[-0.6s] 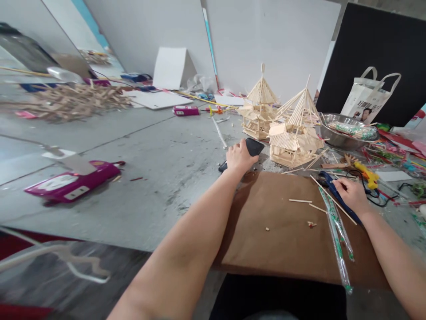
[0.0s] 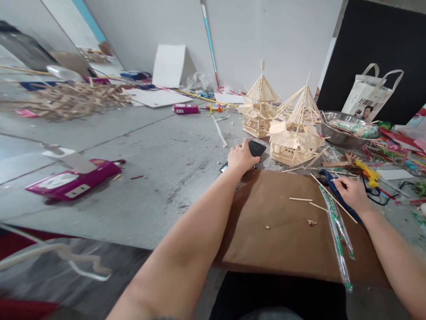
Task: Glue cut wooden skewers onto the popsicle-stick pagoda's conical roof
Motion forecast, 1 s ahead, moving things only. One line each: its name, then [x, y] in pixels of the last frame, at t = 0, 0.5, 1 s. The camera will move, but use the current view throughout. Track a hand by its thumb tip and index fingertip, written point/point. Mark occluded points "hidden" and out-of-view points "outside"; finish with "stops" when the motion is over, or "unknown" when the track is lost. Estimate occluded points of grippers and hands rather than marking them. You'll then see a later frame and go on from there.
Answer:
black smartphone: [252, 151] [252, 161] [253, 160]
left hand: [258, 158]/[247, 141] [257, 164]/[250, 152] [258, 163]/[249, 153]

